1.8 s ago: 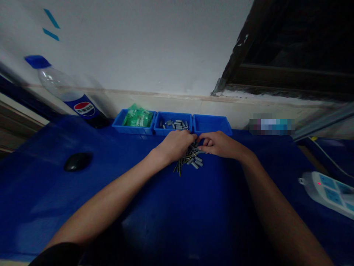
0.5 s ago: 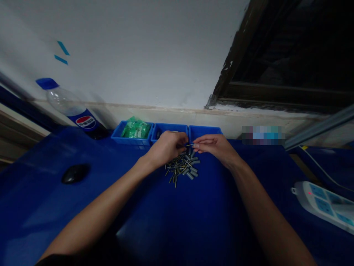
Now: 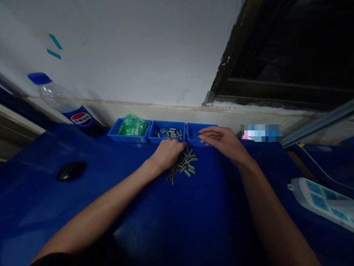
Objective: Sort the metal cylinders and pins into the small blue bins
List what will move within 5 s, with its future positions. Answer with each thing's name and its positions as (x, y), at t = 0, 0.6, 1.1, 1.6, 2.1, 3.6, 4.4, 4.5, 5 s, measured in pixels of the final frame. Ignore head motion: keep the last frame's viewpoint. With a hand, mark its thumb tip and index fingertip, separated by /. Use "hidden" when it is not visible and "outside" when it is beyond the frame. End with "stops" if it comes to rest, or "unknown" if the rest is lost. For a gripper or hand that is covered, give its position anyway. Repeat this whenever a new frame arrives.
small metal cylinder: hidden hidden hidden hidden hidden hidden (196, 155) (198, 153) (192, 143)
left hand: (178, 148)/(182, 149) (188, 147)/(192, 142) (181, 135)/(182, 134) (182, 139)/(184, 141) (184, 141)/(186, 143) (176, 135)/(179, 132) (183, 143)/(187, 144) (183, 143)/(187, 144) (192, 145)/(192, 143)
right hand: (199, 138)/(198, 135) (193, 146)/(191, 141) (191, 151)/(189, 146) (196, 157)/(186, 155) (196, 161)/(191, 159) (198, 156)/(193, 150) (199, 158)/(191, 154) (201, 158)/(194, 155) (188, 150)/(198, 147)

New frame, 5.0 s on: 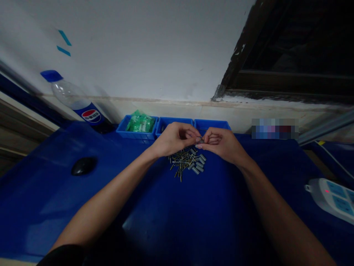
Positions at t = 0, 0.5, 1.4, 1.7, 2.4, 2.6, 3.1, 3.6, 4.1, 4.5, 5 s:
small metal cylinder: hidden (202, 156) (202, 140) (202, 139) hidden hidden hidden hidden hidden hidden hidden
small metal cylinder: hidden hidden hidden hidden hidden (198, 155) (201, 153) (201, 140) (191, 131) hidden hidden
small metal cylinder: hidden hidden hidden hidden hidden hidden hidden hidden hidden (198, 160) (202, 153)
left hand: (201, 142)/(201, 140) (182, 129)/(186, 128) (200, 139)/(202, 138) (202, 141)/(203, 140) (191, 133)/(193, 134) (195, 141)/(198, 144) (193, 141)/(197, 144) (202, 142)/(202, 140) (191, 135)/(194, 133) (184, 129)/(188, 128) (189, 135)/(194, 135)
right hand: (197, 147)/(207, 144) (202, 157)/(207, 153) (203, 144)/(205, 140) (202, 145)/(205, 140) (199, 161)/(199, 158) (202, 161)/(198, 158) (200, 153)/(196, 152) (203, 145)/(206, 141) (200, 153)/(202, 147) (199, 166)/(200, 162) (203, 157)/(198, 153)

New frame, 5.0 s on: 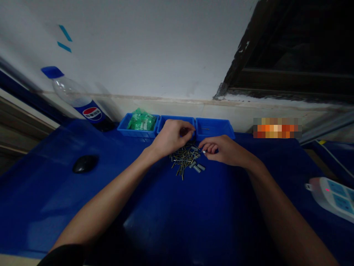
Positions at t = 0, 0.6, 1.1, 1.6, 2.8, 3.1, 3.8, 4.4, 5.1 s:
small metal cylinder: (204, 151) (204, 138) hidden hidden hidden hidden hidden hidden hidden
small metal cylinder: hidden hidden hidden (197, 156) (203, 139) (203, 140) hidden hidden hidden
left hand: (191, 133)/(196, 134) (202, 140)/(204, 138) (185, 127)/(187, 125) (189, 131)/(192, 130) (203, 140)/(202, 138) (202, 142)/(202, 140) (183, 127)/(185, 125) (186, 129)/(190, 129) (190, 131)/(193, 131)
right hand: (205, 155)/(199, 152) (205, 144)/(207, 139) (198, 158)/(198, 155) (202, 161)/(197, 159) (202, 143)/(206, 138) (202, 145)/(206, 140) (199, 151)/(197, 151) (197, 150)/(196, 150) (199, 146)/(196, 148)

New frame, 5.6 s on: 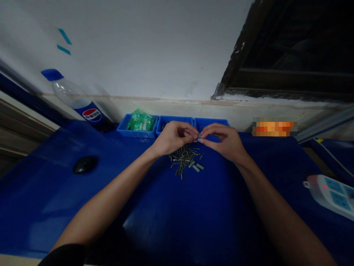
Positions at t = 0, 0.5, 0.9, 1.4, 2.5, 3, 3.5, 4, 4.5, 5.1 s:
pair of small metal cylinders: (198, 167) (198, 167) (198, 166) (199, 152) (190, 134) hidden hidden hidden hidden hidden
small metal cylinder: hidden hidden hidden hidden (195, 154) (195, 153) (199, 148) (198, 139) (197, 142) hidden
left hand: (197, 139)/(199, 137) (181, 126)/(185, 124) (187, 154)/(192, 157) (187, 150)/(191, 151) (189, 134)/(191, 131) (183, 128)/(186, 128) (186, 130)/(189, 131) (195, 139)/(199, 137) (196, 142)/(197, 140) (185, 128)/(186, 129)
right hand: (201, 140)/(201, 140) (202, 155)/(203, 155) (199, 168)/(199, 163) (199, 157)/(197, 154) (196, 141)/(198, 136) (198, 156)/(195, 155) (200, 151)/(197, 150) (198, 143)/(201, 138) (198, 147)/(202, 143) (195, 160)/(192, 158)

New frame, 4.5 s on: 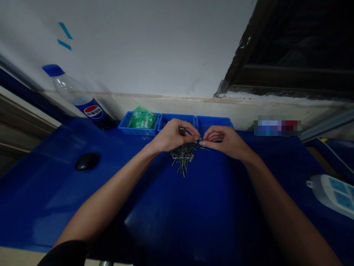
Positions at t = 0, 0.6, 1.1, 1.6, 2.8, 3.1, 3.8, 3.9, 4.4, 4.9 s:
small metal cylinder: (191, 158) (191, 158) (190, 159) (190, 159) (198, 141) (197, 142) hidden hidden hidden hidden
left hand: (198, 140)/(200, 138) (187, 126)/(188, 127) (189, 128)/(191, 130) (190, 129)/(191, 131) (200, 142)/(200, 139) (200, 141)/(200, 138) (186, 131)/(188, 130) (185, 142)/(189, 140) (175, 155)/(183, 155) (182, 155)/(188, 152)
right hand: (200, 145)/(205, 141) (197, 158)/(194, 157) (194, 162)/(190, 157) (198, 158)/(194, 159) (199, 144)/(204, 140) (197, 146)/(204, 142) (201, 158)/(198, 155) (201, 157)/(198, 155) (202, 155)/(199, 155) (205, 156)/(203, 158)

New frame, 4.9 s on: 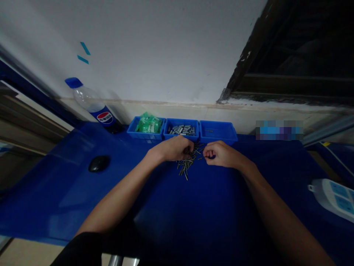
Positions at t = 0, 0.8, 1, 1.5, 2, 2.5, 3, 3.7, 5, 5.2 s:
thin metal pin: hidden (203, 143) (210, 136) (213, 132) (213, 132) (213, 132) (213, 132) hidden hidden hidden
thin metal pin: hidden hidden hidden hidden (205, 150) (207, 145) (209, 130) stops
left hand: (186, 158)/(192, 155) (202, 145)/(200, 146) (200, 145)/(201, 145) (194, 152)/(195, 156) (201, 152)/(203, 150) (205, 148)/(205, 153) (205, 167)/(208, 165) (207, 168)/(214, 168) (191, 155)/(196, 159) (191, 153)/(195, 158)
right hand: (208, 159)/(206, 160) (207, 146)/(205, 143) (212, 141)/(210, 137) (213, 157)/(207, 152) (210, 154)/(205, 149) (208, 147)/(208, 145) (219, 133)/(218, 125) (216, 140)/(212, 136) (217, 134)/(216, 128) (214, 135)/(213, 132)

